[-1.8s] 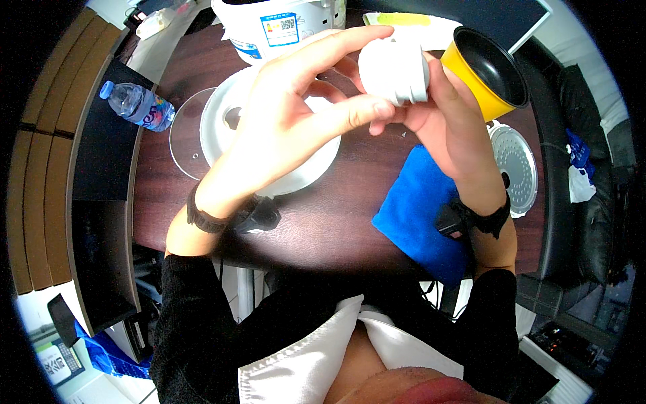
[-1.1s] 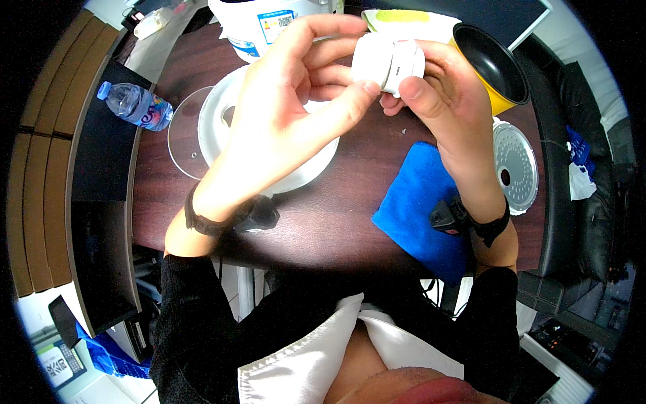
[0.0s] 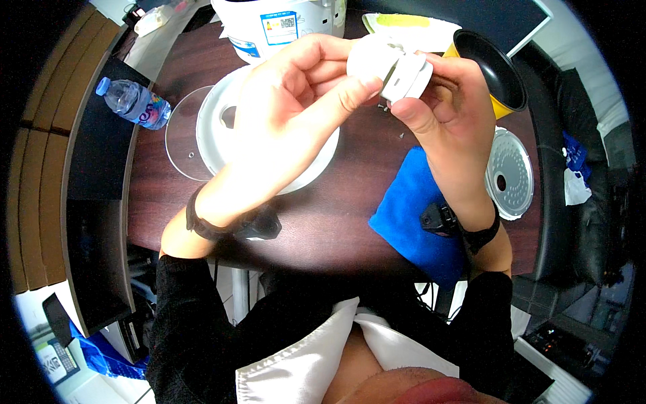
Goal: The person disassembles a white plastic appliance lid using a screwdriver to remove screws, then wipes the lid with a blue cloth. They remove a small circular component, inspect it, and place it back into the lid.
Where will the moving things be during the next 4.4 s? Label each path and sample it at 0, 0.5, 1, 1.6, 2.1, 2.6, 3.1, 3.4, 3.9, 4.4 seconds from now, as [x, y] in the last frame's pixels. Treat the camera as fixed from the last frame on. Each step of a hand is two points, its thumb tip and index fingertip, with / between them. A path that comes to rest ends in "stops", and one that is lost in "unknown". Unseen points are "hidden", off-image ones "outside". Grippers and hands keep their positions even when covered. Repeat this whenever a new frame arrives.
small round white steam valve: [390, 69] [395, 69] [395, 70] [388, 71] [384, 74] [389, 87] [390, 91] [382, 83] [386, 76] [386, 60]
left hand: [373, 84]/[374, 52] [376, 89]/[371, 58] [376, 100]/[370, 55] [364, 84]/[363, 59] [363, 88]/[357, 64] [366, 112]/[355, 82] [368, 114]/[361, 43] [363, 105]/[368, 53] [354, 97]/[353, 55] [348, 91]/[334, 42]
right hand: [388, 109]/[422, 59] [400, 102]/[416, 60] [393, 112]/[422, 61] [392, 116]/[421, 54] [379, 123]/[421, 58] [378, 139]/[426, 76] [383, 149]/[426, 67] [386, 126]/[421, 72] [396, 123]/[403, 121] [487, 91]/[410, 60]

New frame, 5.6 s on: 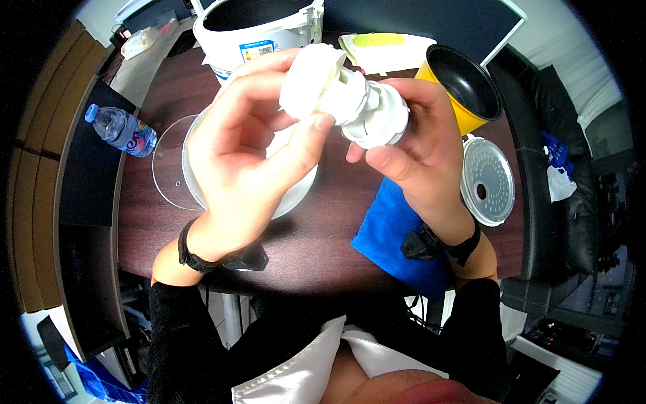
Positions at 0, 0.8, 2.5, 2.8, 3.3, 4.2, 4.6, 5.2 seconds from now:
small round white steam valve: [344, 97] [357, 110] [346, 112] [347, 111] [353, 110] [368, 98] [381, 92] [378, 96]
left hand: [315, 125]/[310, 81] [336, 147]/[327, 107] [338, 124]/[335, 79] [338, 129]/[332, 77] [339, 132]/[332, 74] [342, 135]/[331, 65] [342, 142]/[355, 66] [344, 149]/[353, 69]
right hand: [364, 156]/[384, 81] [359, 164]/[398, 84] [348, 166]/[381, 93] [351, 159]/[384, 91] [365, 153]/[387, 91] [371, 136]/[397, 83] [377, 129]/[403, 80] [372, 135]/[405, 86]

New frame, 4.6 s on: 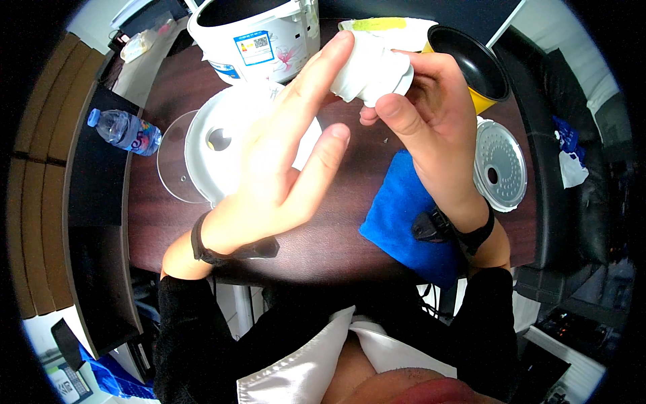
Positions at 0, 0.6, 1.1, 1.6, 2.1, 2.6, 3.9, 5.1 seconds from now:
small round white steam valve: [372, 70] [370, 75] [371, 72] [364, 90] [356, 104] [354, 106] [210, 100] [250, 110]
left hand: [336, 125]/[341, 45] [337, 131]/[340, 49] [356, 149]/[341, 48] [346, 128]/[340, 57] [347, 145]/[351, 67] [348, 143]/[348, 66] [220, 130]/[215, 77] [202, 145]/[191, 129]
right hand: [371, 109]/[397, 58] [369, 116]/[399, 63] [371, 108]/[397, 49] [407, 95]/[361, 70] [399, 102]/[357, 90] [385, 109]/[359, 95] [338, 153]/[340, 95] [248, 134]/[244, 91]

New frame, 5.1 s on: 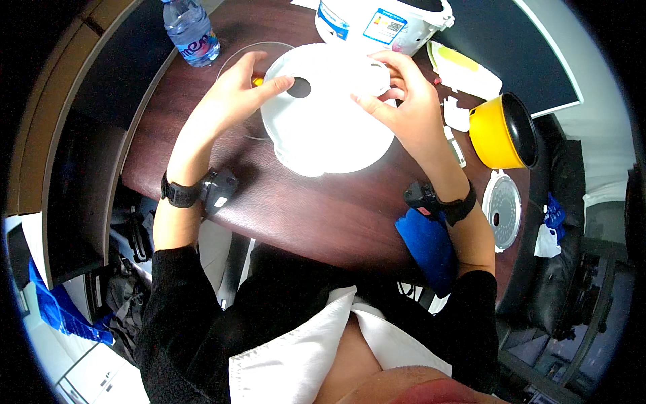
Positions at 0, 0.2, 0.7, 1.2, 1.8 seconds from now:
small round white steam valve: [370, 78] [382, 83] [492, 113] [424, 197] [416, 202]
white plastic cooker lid: [329, 108] [335, 108] [398, 111] [371, 188] [374, 181]
left hand: [287, 80]/[271, 59] [288, 82]/[285, 67] [375, 142]/[403, 83] [361, 248]/[393, 219] [373, 229]/[399, 204]
right hand: [358, 97]/[373, 59] [370, 100]/[385, 67] [488, 127]/[496, 94] [426, 213]/[423, 182] [411, 220]/[415, 193]

